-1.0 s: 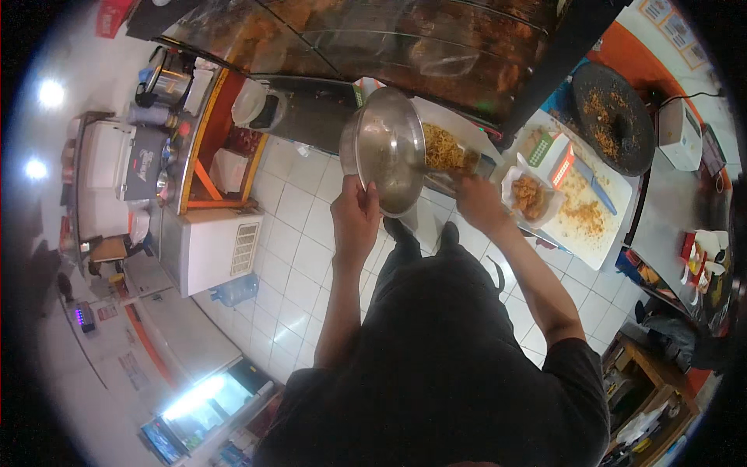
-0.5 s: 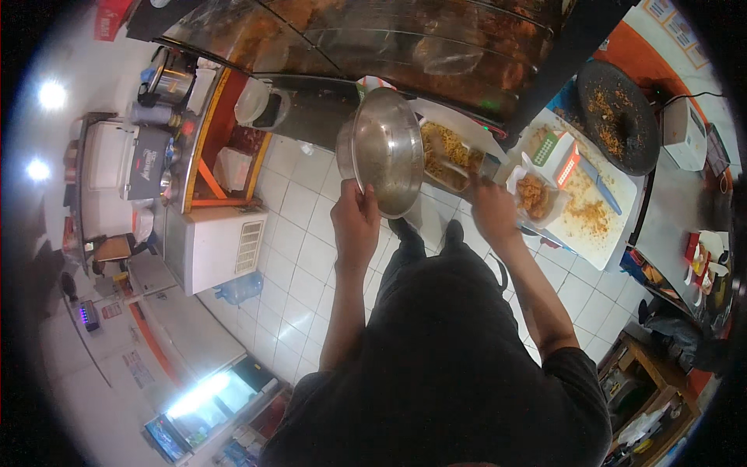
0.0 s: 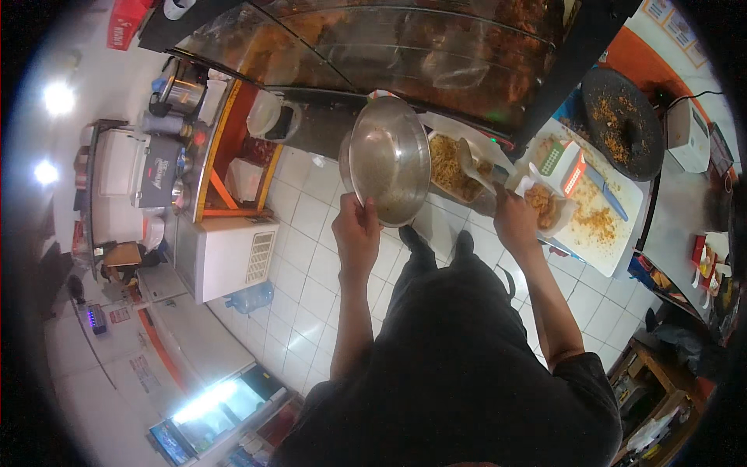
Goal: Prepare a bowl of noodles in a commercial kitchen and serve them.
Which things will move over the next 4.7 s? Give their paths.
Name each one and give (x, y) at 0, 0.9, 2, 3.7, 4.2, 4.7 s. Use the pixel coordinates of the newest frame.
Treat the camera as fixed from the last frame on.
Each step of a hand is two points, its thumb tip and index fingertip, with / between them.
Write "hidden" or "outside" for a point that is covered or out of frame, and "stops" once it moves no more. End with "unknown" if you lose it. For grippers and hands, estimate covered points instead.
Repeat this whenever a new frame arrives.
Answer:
stainless steel bowl: (386, 160) (300, 166) (177, 251) (155, 243) hidden hidden
metal ladle: (474, 170) (338, 162) (201, 234) hidden hidden hidden
left hand: (372, 200)/(366, 206) (297, 200)/(297, 205) (208, 266)/(210, 268) (206, 228)/(213, 220) (262, 279)/(271, 269) (334, 203)/(339, 195)
right hand: (501, 206)/(496, 185) (400, 208)/(397, 182) (390, 218)/(394, 218) (305, 324)/(310, 327) (345, 351)/(348, 353) (388, 289)/(397, 284)

